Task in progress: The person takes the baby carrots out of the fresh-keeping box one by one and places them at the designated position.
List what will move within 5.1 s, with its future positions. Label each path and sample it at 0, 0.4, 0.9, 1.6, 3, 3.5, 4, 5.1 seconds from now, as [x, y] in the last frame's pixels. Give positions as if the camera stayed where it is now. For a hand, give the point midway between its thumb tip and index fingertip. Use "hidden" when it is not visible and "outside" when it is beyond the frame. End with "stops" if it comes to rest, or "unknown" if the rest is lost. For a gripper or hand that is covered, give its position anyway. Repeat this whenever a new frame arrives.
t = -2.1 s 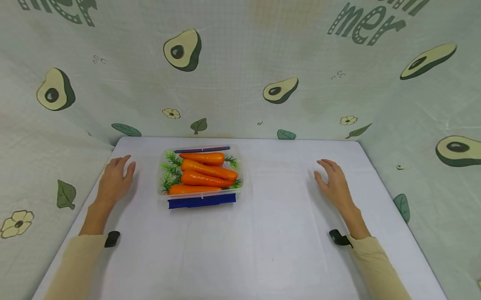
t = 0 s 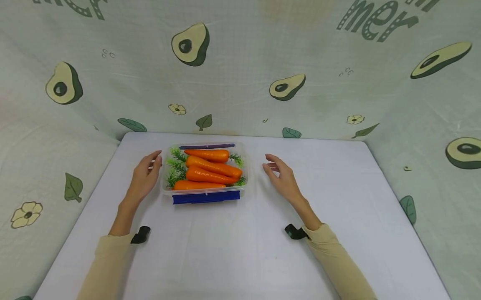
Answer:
clear plastic box with blue latches: [205, 172] [205, 172] [205, 172] [205, 172] [219, 175] [228, 177] [233, 181] [241, 183]
left hand: [158, 155] [161, 157] [161, 159] [162, 159] [176, 160] [186, 162] [192, 165] [199, 168]
right hand: [266, 161] [256, 163] [250, 164] [249, 164] [262, 170] [271, 174] [278, 178] [286, 177]

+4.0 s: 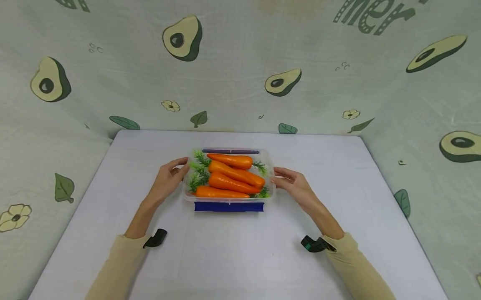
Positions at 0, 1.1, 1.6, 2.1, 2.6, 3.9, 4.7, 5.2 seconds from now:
orange carrot with green top: [232, 184] [232, 184] [232, 184] [232, 184] [232, 184] [242, 186] [249, 183] [257, 175]
right hand: [274, 175] [282, 173] [271, 167] [254, 169] [244, 176] [235, 187] [245, 181] [255, 173]

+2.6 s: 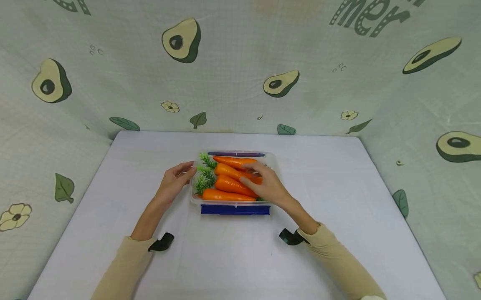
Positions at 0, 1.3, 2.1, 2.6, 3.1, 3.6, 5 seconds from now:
orange carrot with green top: [238, 187] [238, 185] [243, 181] [251, 173] [262, 166] [275, 161] [286, 166]
right hand: [242, 176] [234, 187] [243, 181] [253, 173] [263, 164] [279, 157] [291, 161]

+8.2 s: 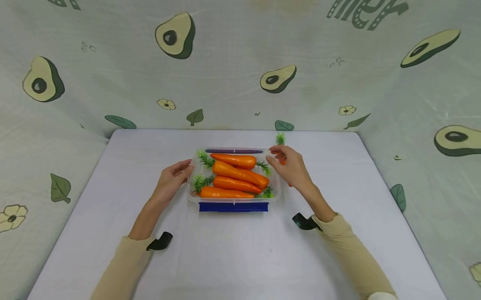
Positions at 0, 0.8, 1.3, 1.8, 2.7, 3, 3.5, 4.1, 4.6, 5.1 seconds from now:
light orange carrot with green top: [236, 172] [236, 172] [236, 172] [235, 172] [240, 170] [247, 162] [263, 153] [282, 153] [292, 154] [298, 158]
right hand: [271, 154] [247, 163] [239, 169] [234, 172] [242, 171] [250, 165] [267, 155] [287, 153] [297, 155] [303, 157]

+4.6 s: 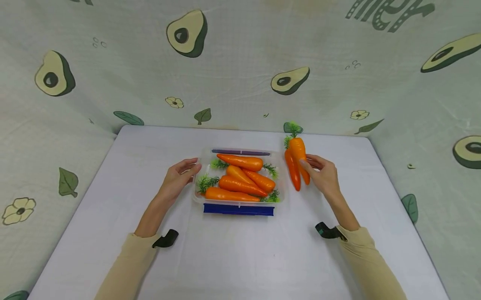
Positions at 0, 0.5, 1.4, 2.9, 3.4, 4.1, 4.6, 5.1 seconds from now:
light orange carrot with green top: [301, 158] [306, 162] [305, 167] [313, 167] stops
right hand: [306, 159] [312, 162] [312, 167] [298, 157] [273, 162] [248, 180] [244, 187] [244, 189]

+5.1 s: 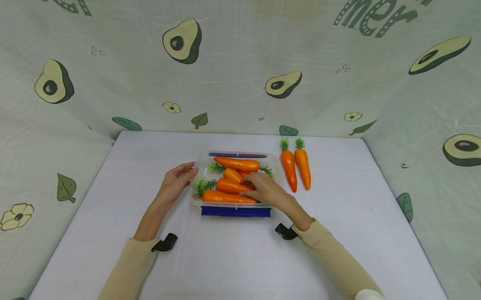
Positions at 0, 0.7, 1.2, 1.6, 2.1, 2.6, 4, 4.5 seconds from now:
orange carrot with bent green top: [238, 188] [242, 182] [254, 165] [274, 156] [297, 157] [314, 161] [318, 167] [320, 167]
right hand: [241, 191] [249, 185] [261, 171] [280, 162] [304, 163] [321, 165] [324, 170] [328, 172]

